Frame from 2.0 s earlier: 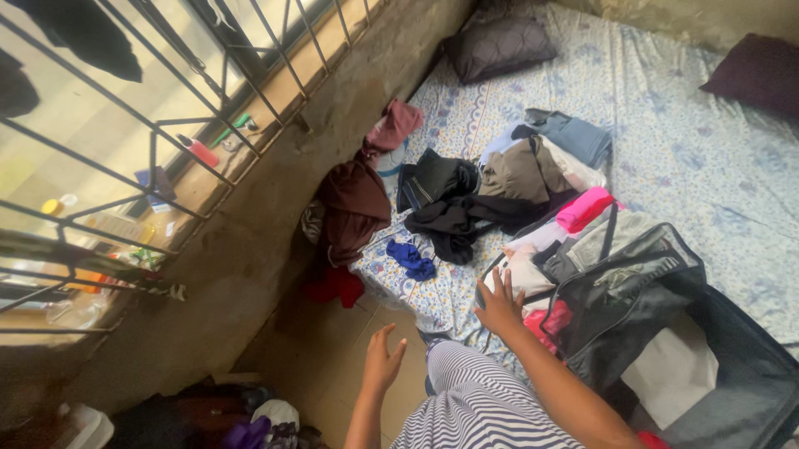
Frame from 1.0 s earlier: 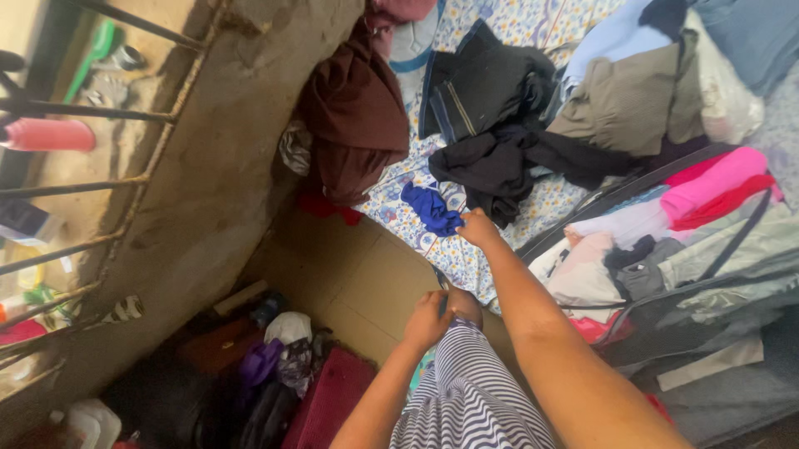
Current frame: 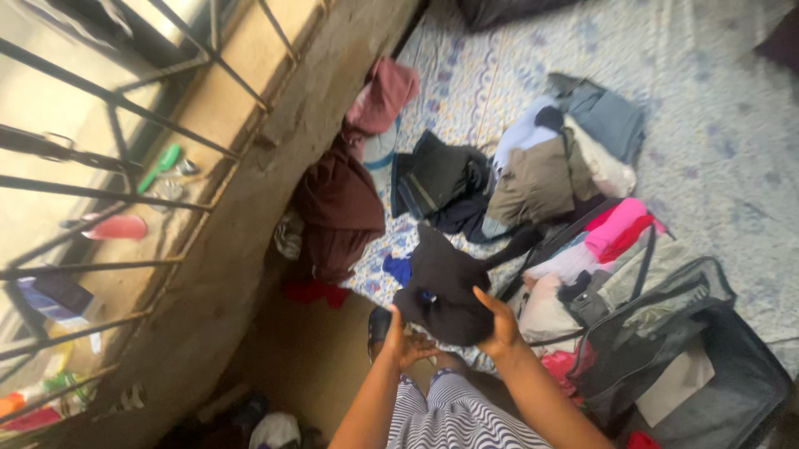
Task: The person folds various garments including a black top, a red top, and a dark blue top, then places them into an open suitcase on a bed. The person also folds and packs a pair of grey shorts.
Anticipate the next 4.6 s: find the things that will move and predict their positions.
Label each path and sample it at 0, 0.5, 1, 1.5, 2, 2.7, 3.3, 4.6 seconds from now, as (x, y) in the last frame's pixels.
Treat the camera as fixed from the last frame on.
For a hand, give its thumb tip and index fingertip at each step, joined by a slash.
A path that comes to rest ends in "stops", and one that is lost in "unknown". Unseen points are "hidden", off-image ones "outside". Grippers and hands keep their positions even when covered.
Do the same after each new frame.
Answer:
black shorts: (446, 293) (463, 278) (562, 264) (536, 302) (533, 287) (533, 276) (527, 268) (530, 304)
left hand: (413, 305)/(426, 304) (441, 292)/(463, 280) (624, 440)/(669, 415) outside outside (541, 419)/(569, 407) (484, 364)/(517, 352) outside
right hand: (481, 289)/(459, 286) (551, 404)/(575, 382) (620, 434)/(688, 404) outside/(654, 437) outside outside outside outside

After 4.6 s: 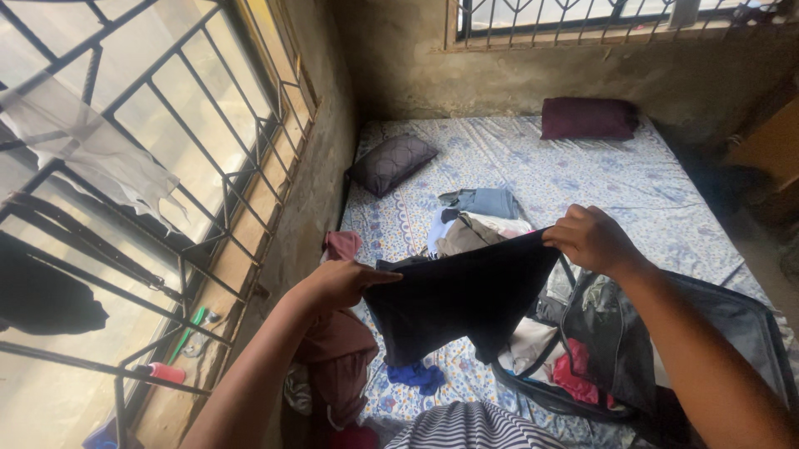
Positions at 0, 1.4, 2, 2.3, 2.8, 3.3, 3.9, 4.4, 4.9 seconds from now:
black shorts: (459, 297) (449, 306) (457, 300) (453, 320) (466, 279) (459, 272) (449, 308) (465, 316) (475, 317)
left hand: (355, 290)/(402, 276) (357, 284)/(349, 269) (372, 266)/(362, 260) (354, 271)/(346, 263) (445, 258)/(438, 255) (450, 267)/(435, 260) (416, 269)/(409, 234) (438, 266)/(440, 234) (462, 280)/(460, 267)
right hand: (548, 248)/(547, 241) (535, 281)/(544, 246) (540, 262)/(549, 255) (556, 283)/(552, 279) (470, 258)/(478, 256) (476, 263)/(454, 259) (488, 307)/(498, 279) (500, 270)/(494, 254) (487, 285)/(488, 255)

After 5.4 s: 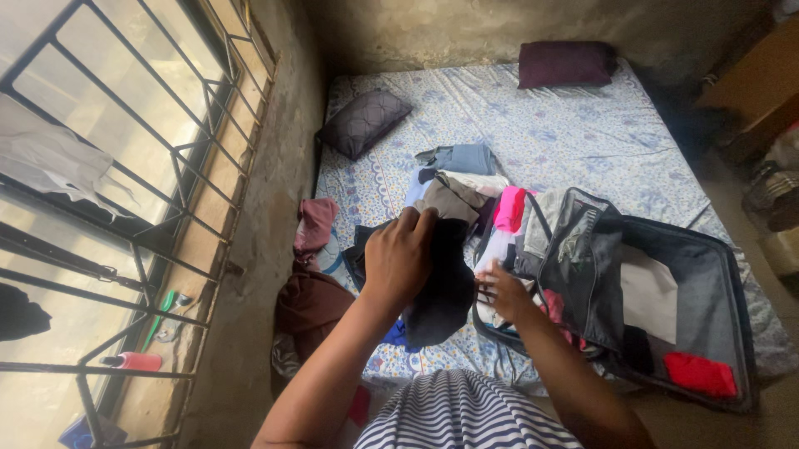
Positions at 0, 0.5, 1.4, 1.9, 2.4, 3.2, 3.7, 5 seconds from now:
black shorts: (439, 287) (422, 273) (429, 297) (467, 310) (440, 261) (431, 289) (425, 293) (427, 257)
left hand: (431, 233)/(431, 215) (368, 227)/(367, 212) (327, 230)/(343, 212) (418, 300)/(424, 289) (397, 274)/(392, 248) (391, 285)/(399, 283) (392, 280)/(392, 269) (404, 251)/(392, 225)
right hand: (490, 257)/(476, 269) (487, 262)/(470, 260) (531, 266)/(526, 260) (501, 255)/(501, 252) (505, 232)/(506, 224) (496, 256)/(508, 221) (470, 274)/(497, 223) (454, 244)/(494, 195)

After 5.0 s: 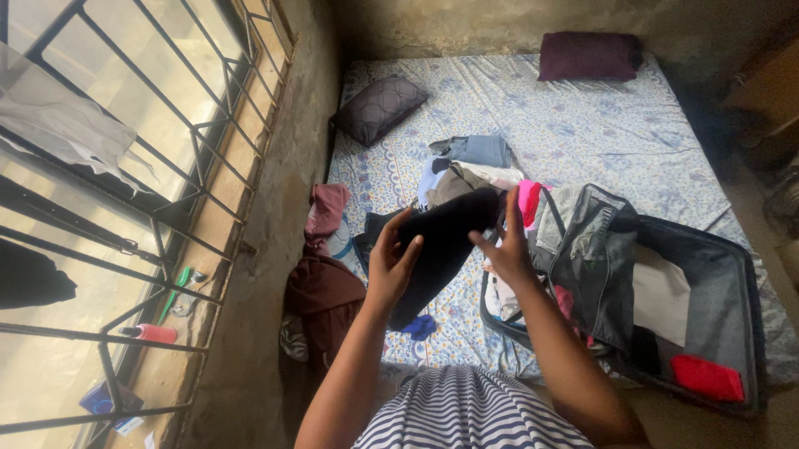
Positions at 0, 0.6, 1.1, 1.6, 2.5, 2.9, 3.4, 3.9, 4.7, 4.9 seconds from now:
black shorts: (443, 247) (457, 221) (508, 206) (437, 257) (395, 296) (376, 223) (418, 283) (430, 322) (646, 421) outside
left hand: (420, 240)/(410, 213) (551, 285)/(527, 223) (502, 185)/(482, 149) (359, 207)/(360, 203) (338, 300)/(348, 295) (336, 254)/(350, 233) (391, 286)/(405, 273) (401, 296)/(415, 292) (616, 405)/(599, 324) outside/(729, 389)
right hand: (470, 235)/(516, 188) (413, 282)/(431, 259) (471, 260)/(478, 248) (493, 255)/(495, 227) (453, 296)/(437, 271) (447, 283)/(443, 238) (458, 292)/(473, 278) (467, 328)/(507, 286) outside outside

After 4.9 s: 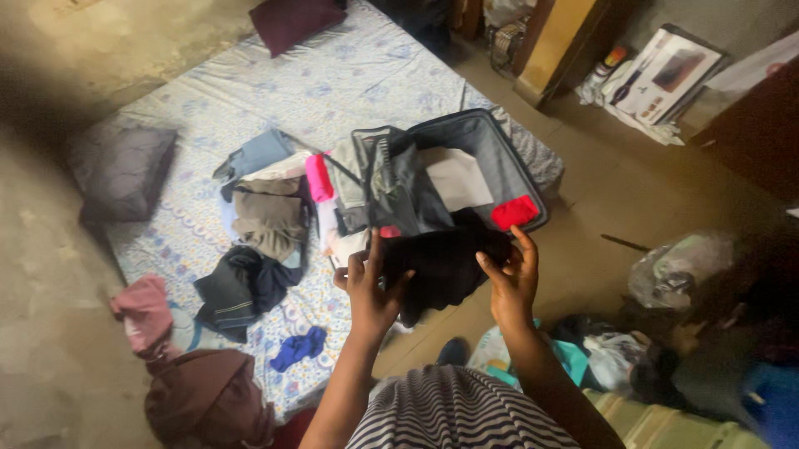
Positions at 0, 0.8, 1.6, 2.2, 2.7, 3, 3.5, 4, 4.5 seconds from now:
black shorts: (439, 264) (502, 197) (524, 165) (532, 183) (473, 199) (459, 212) (455, 216) (460, 193) (460, 193)
left hand: (413, 275)/(374, 231) (504, 167)/(464, 108) (613, 115)/(570, 83) (510, 199)/(500, 201) (491, 211)/(478, 216) (475, 206)/(457, 209) (470, 208)/(454, 204) (473, 227)/(455, 223) (473, 227)/(459, 221)
right hand: (480, 261)/(513, 229) (572, 158)/(597, 145) (571, 150)/(555, 154) (542, 151)/(547, 141) (482, 172)/(481, 165) (470, 187)/(464, 182) (459, 204)/(460, 191) (464, 213)/(472, 204) (469, 214)/(476, 204)

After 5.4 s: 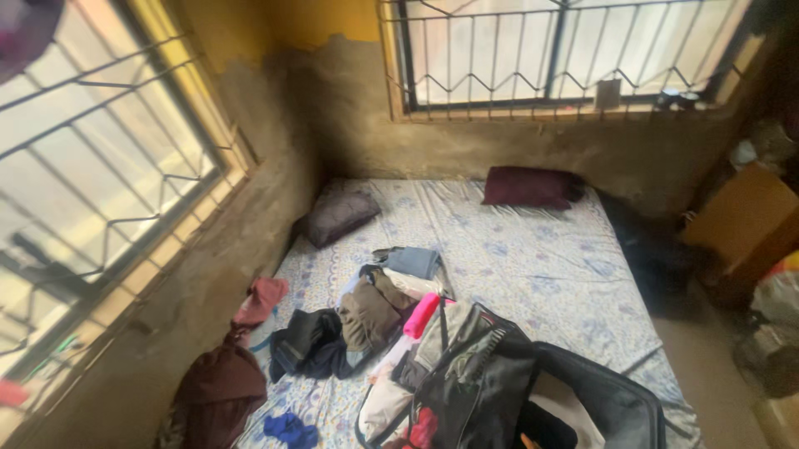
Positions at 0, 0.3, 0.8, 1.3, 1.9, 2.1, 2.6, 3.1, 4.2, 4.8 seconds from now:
right hand: (490, 419)/(503, 386) outside/(497, 412) outside (352, 446)/(347, 413) (295, 408)/(299, 381) (265, 391)/(268, 367) (205, 412)/(214, 393) outside outside (125, 443)/outside

